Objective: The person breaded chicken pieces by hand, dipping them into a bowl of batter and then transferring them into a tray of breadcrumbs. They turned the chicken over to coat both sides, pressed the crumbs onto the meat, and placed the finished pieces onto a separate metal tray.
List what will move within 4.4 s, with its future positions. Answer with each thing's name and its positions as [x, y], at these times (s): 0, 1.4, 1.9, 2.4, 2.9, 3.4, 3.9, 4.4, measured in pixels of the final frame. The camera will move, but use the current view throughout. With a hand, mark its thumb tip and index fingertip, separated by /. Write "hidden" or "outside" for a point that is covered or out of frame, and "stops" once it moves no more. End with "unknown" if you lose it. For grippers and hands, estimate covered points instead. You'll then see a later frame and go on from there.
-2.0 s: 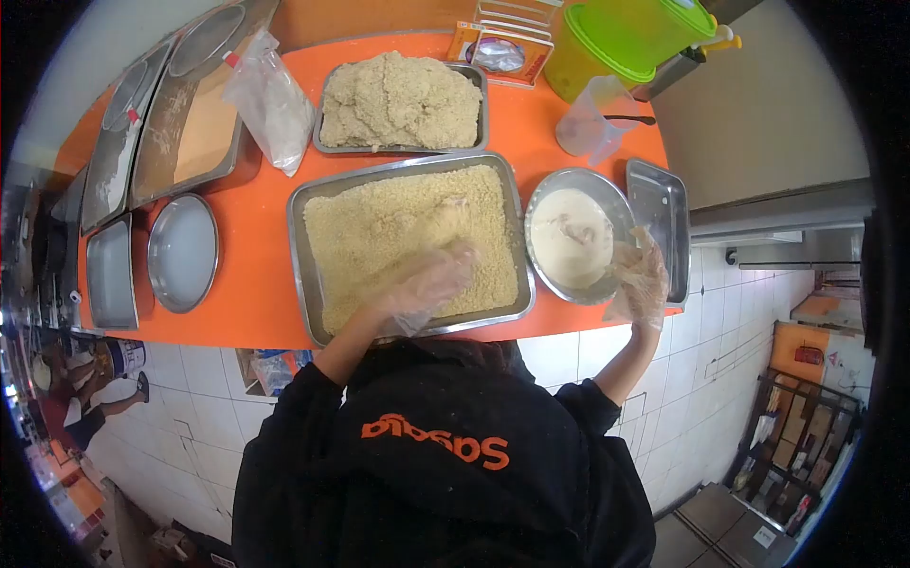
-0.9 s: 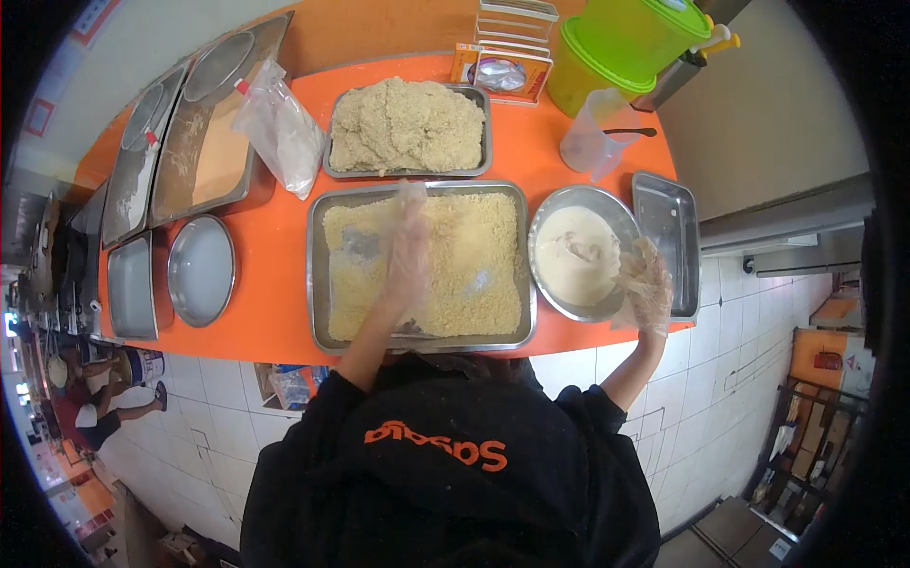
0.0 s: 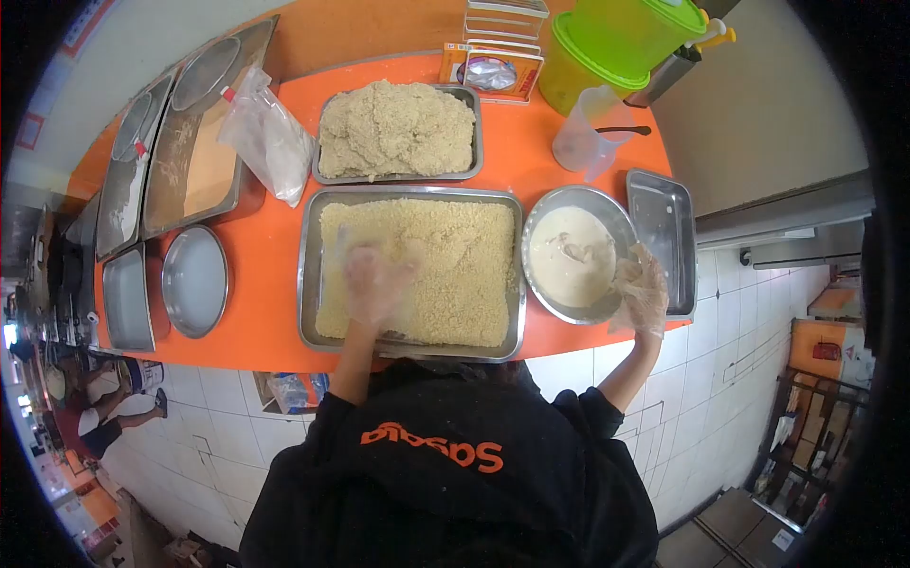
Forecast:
left hand: [417, 256]/[391, 251] [392, 274]/[389, 250] [433, 245]/[430, 214] [460, 251]/[473, 231] [503, 269]/[501, 236] [488, 286]/[499, 251] [411, 275]/[382, 264] [442, 265]/[414, 241]
right hand: [617, 279]/[637, 248] [598, 267]/[612, 234] [605, 274]/[619, 240] [613, 277]/[626, 248] [611, 278]/[625, 245] [610, 275]/[622, 244] [609, 275]/[621, 246] [599, 274]/[607, 240]

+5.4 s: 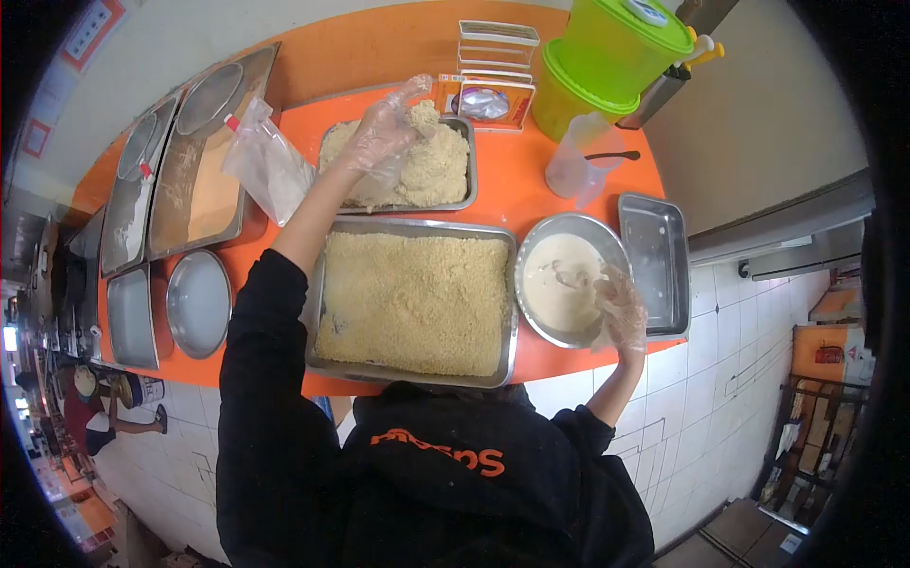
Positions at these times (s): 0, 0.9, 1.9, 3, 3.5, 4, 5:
breaded chicken fillet: [418, 128] [433, 153] [432, 161] stops
battered chicken strip: [570, 275] [570, 275] [597, 276] [580, 279] [585, 276] [588, 276] [517, 299]
left hand: [427, 133]/[424, 79] [441, 138]/[433, 121] [345, 297]/[347, 270] [361, 298]/[364, 276] [357, 302]/[364, 282] [350, 310]/[356, 291] [335, 324]/[341, 309]
right hand: [599, 299]/[608, 269] [613, 285]/[619, 264] [617, 261]/[612, 259] [575, 258]/[586, 254] [589, 248]/[595, 246] [599, 261]/[603, 256] [524, 296]/[537, 292]

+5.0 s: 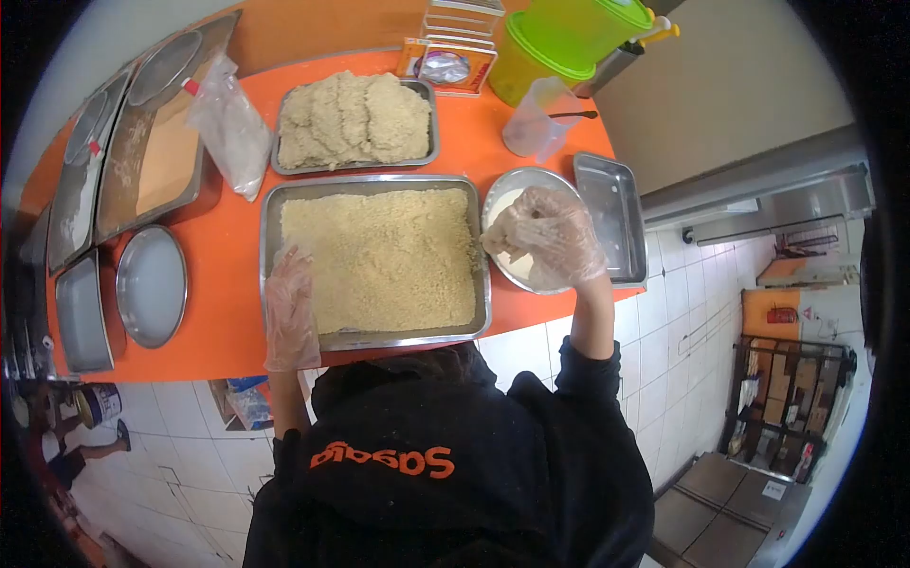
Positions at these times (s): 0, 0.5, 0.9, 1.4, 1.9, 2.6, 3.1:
battered chicken strip: [500, 234] [374, 254] [374, 252] hidden hidden hidden hidden
left hand: [306, 282]/[311, 266] [286, 324]/[288, 304] [389, 319]/[394, 300] [452, 289]/[453, 274] [447, 223]/[442, 201] [415, 231]/[415, 199] [495, 270]/[477, 233]
right hand: [512, 226]/[523, 223] [429, 230]/[439, 216] [545, 243]/[565, 218] [564, 249]/[582, 228] [565, 228]/[575, 206] [561, 233]/[571, 211] [569, 209]/[573, 194]

